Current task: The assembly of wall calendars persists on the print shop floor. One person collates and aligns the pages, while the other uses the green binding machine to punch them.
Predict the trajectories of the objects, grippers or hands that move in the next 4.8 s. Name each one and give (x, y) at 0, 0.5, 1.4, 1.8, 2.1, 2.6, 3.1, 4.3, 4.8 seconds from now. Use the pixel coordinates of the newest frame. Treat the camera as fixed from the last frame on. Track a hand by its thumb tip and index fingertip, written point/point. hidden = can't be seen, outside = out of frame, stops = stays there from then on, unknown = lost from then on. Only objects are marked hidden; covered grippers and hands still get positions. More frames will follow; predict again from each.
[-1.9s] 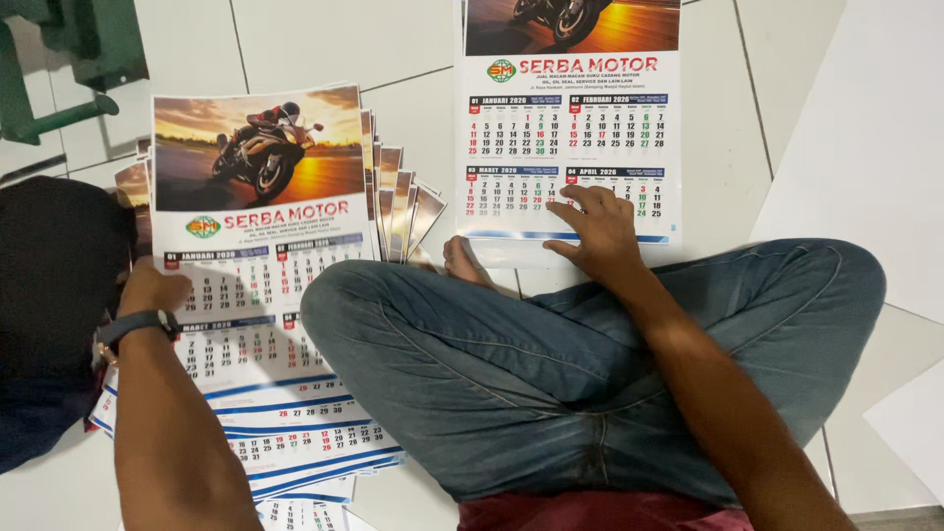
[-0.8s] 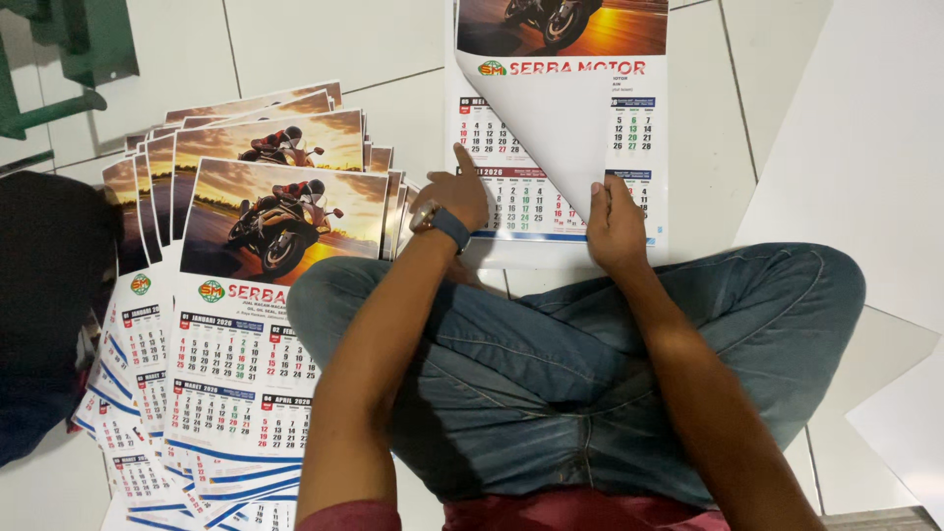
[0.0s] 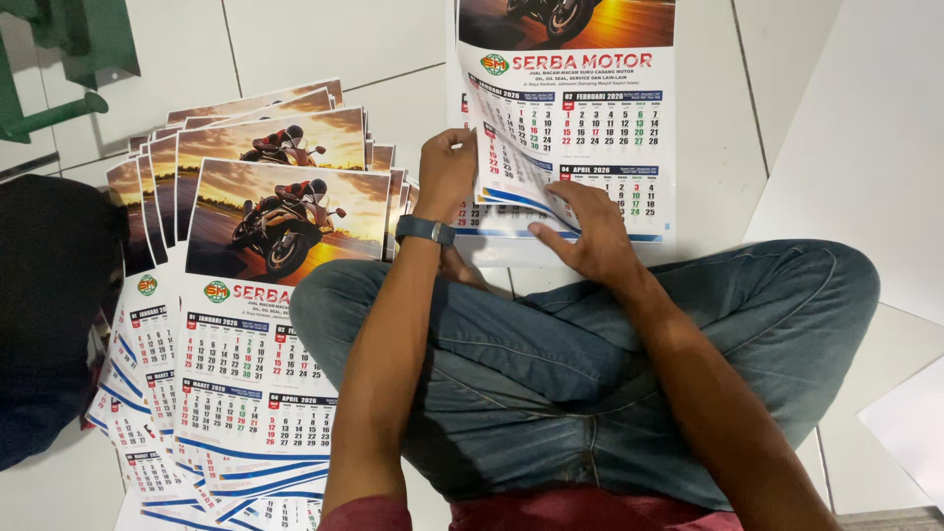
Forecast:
motorcycle calendar page set: (563, 96) (564, 98) (570, 90) (583, 87) (607, 78) (699, 74) (805, 90) (315, 122) (252, 286)
left hand: (479, 130)/(485, 140) (488, 165)/(453, 150) (491, 121)/(507, 134) (508, 191)/(502, 156) (508, 201)/(507, 155) (508, 201)/(506, 155) (506, 195)/(507, 153) (212, 171)/(196, 156) (165, 347)/(135, 343)
right hand: (535, 228)/(548, 187) (580, 188)/(573, 186) (530, 232)/(553, 187) (618, 165)/(598, 174) (639, 156)/(618, 165) (714, 147)/(696, 148) (871, 164)/(884, 131) (546, 252)/(546, 210) (540, 243)/(541, 215)

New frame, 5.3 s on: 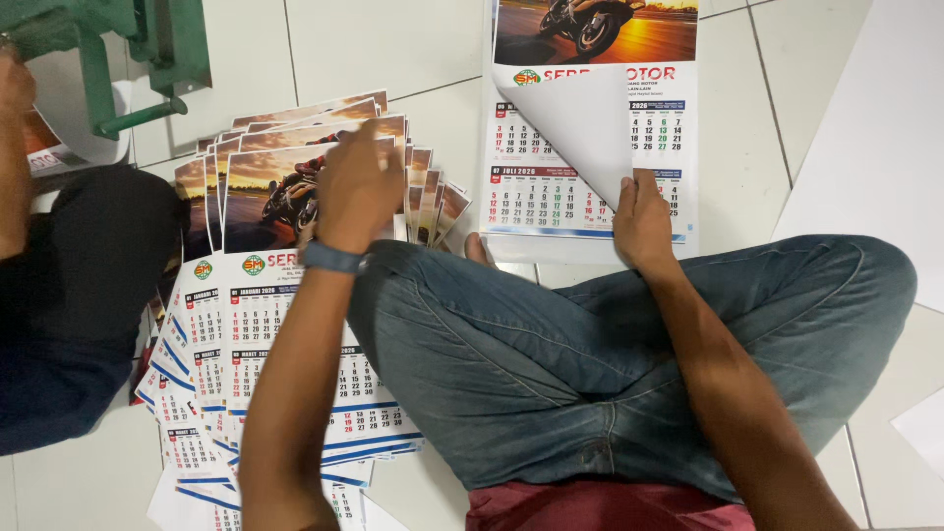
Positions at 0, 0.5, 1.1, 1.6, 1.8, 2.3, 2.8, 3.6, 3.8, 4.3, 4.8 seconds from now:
motorcycle calendar page set: (590, 111) (629, 97) (640, 57) (628, 29) (652, 41) (712, 43) (832, 54) (598, 81) (531, 77) (304, 209) (303, 243)
motorcycle calendar page set: hidden hidden hidden hidden (611, 15) (611, 15) (611, 15) (611, 15) (611, 15) (611, 15) (612, 42)
left hand: (392, 155)/(374, 127) (535, 192)/(481, 157) (510, 170)/(493, 149) (544, 108)/(555, 129) (550, 154)/(542, 145) (544, 216)/(542, 165) (534, 212)/(543, 168) (511, 164)/(499, 151) (437, 142)/(434, 119) (212, 277)/(206, 281) (268, 287)/(216, 301)
right hand: (632, 182)/(624, 181) (647, 182)/(639, 186) (620, 183)/(616, 180) (618, 161)/(609, 162) (680, 126)/(656, 140) (733, 123)/(716, 124) (888, 129)/(898, 108) (592, 214)/(581, 194) (586, 231)/(589, 197) (584, 234)/(587, 188) (604, 197)/(597, 188)

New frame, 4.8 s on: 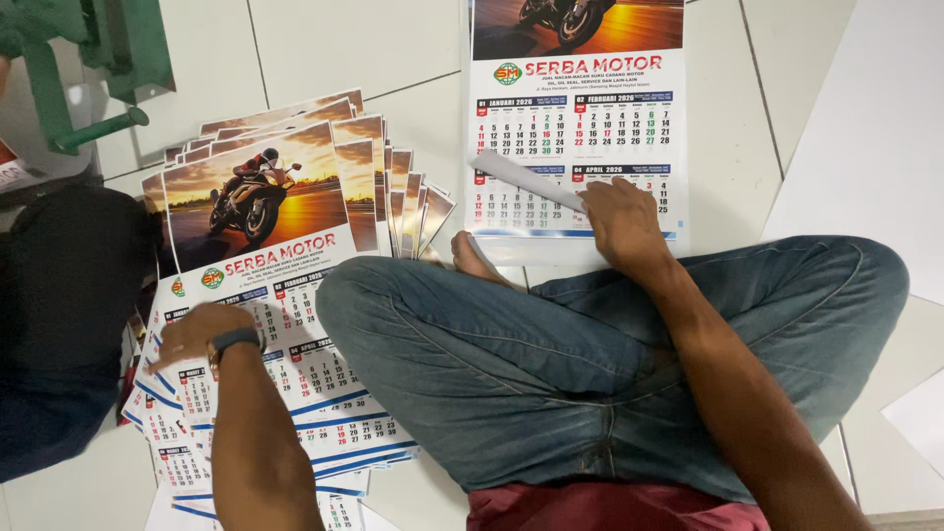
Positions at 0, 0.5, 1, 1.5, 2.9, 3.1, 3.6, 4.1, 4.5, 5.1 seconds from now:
motorcycle calendar page set: (578, 96) (595, 94) (585, 90) (588, 94) (643, 81) (692, 76) (809, 82) (555, 119) (459, 102) (229, 246)
left hand: (241, 310)/(186, 328) (447, 171)/(436, 158) (502, 200)/(463, 162) (467, 143)/(467, 137) (513, 211)/(498, 174) (511, 217)/(500, 173) (512, 207)/(501, 171) (474, 139)/(469, 144) (374, 154)/(364, 126) (200, 335)/(179, 313)
right hand: (587, 208)/(580, 198) (600, 201)/(577, 172) (601, 202)/(575, 190) (602, 191)/(604, 152) (659, 152)/(686, 126) (706, 151)/(751, 141) (820, 142)/(893, 149) (574, 222)/(546, 207) (557, 249)/(548, 206) (562, 243)/(555, 206)

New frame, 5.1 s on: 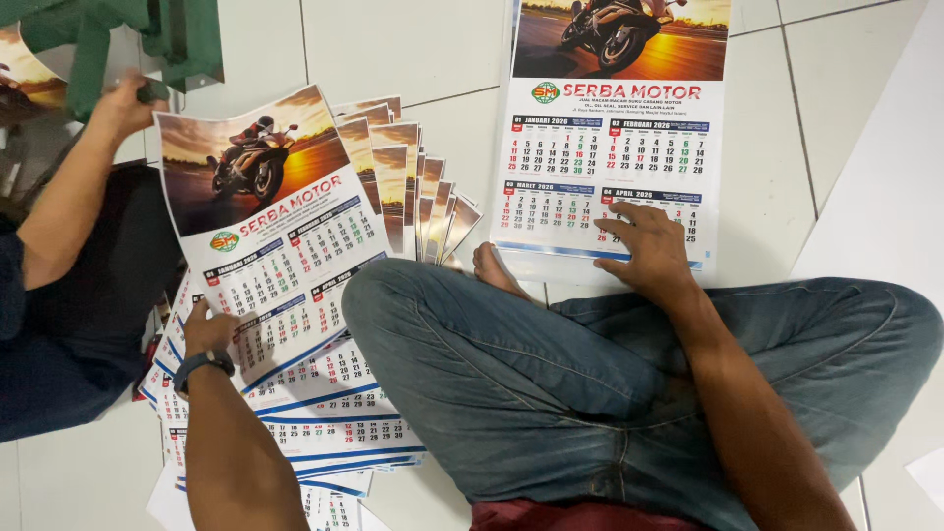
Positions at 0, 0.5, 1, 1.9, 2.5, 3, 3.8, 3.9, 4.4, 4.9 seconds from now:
motorcycle calendar page set: (273, 236) (288, 296) (304, 291) stops
motorcycle calendar page set: (612, 118) (612, 118) (612, 118) (621, 121) (622, 120) (713, 102) (819, 117) (709, 88) (573, 131) (330, 199)
left hand: (236, 320)/(218, 297) (214, 354)/(204, 342) (354, 209)/(354, 204) (528, 191)/(513, 169) (556, 177)/(542, 155) (555, 212)/(549, 188) (564, 196)/(553, 182) (556, 165)/(551, 168) (484, 176)/(477, 151) (229, 233)/(237, 216)
right hand: (603, 261)/(599, 224) (598, 260)/(597, 222) (593, 257)/(599, 216) (667, 196)/(657, 193) (608, 227)/(604, 214) (743, 173)/(720, 180) (828, 193)/(835, 184) (737, 191)/(729, 173) (600, 262)/(590, 232) (596, 273)/(601, 228)

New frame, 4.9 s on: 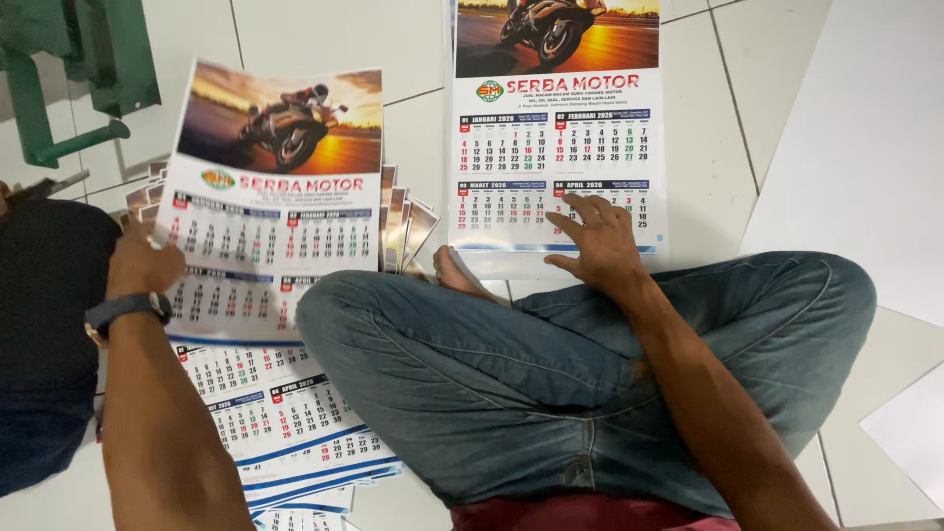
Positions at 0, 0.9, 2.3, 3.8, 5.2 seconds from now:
motorcycle calendar page set: (273, 209) (262, 297) (262, 297) hidden hidden
motorcycle calendar page set: (556, 111) (566, 103) (804, 79) (405, 136) (254, 307)
left hand: (166, 255)/(174, 236) (211, 346)/(194, 348) (520, 241)/(516, 191) (313, 189)/(295, 178) (247, 270)/(216, 251)
right hand: (552, 260)/(552, 216) (629, 178)/(618, 199) (859, 180)/(820, 193) (557, 243)/(565, 204) (620, 179)/(607, 183)

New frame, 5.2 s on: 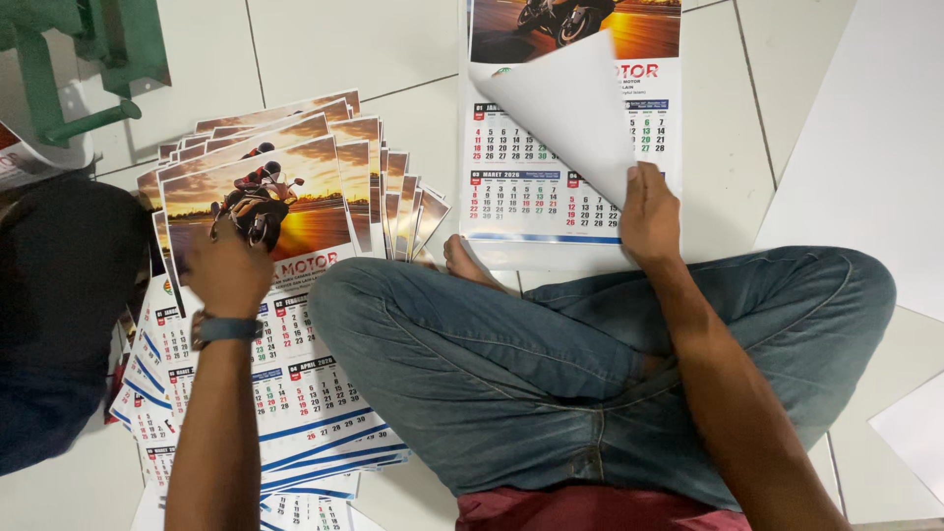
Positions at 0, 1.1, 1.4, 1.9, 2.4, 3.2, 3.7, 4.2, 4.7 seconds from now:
motorcycle calendar page set: (572, 103) (807, 76) (822, 82) (664, 148) (662, 134) (258, 195) (243, 290) stops
motorcycle calendar page set: (513, 145) (513, 145) (513, 145) (513, 145) (513, 145) (513, 145) (513, 145) (513, 145) (571, 99)
left hand: (261, 252)/(231, 232) (517, 233)/(515, 185) (520, 230)/(515, 187) (567, 195)/(540, 119) (515, 162)/(532, 135) (213, 294)/(208, 318) (192, 388)/(176, 400) (231, 301)/(155, 278) (437, 174)/(414, 139)
right hand: (639, 172)/(625, 176) (866, 172)/(842, 165) (867, 195)/(873, 175) (591, 228)/(589, 222) (579, 223)/(577, 206) (563, 236)/(563, 198) (563, 247)/(558, 205) (563, 245)/(562, 209) (634, 171)/(618, 171)

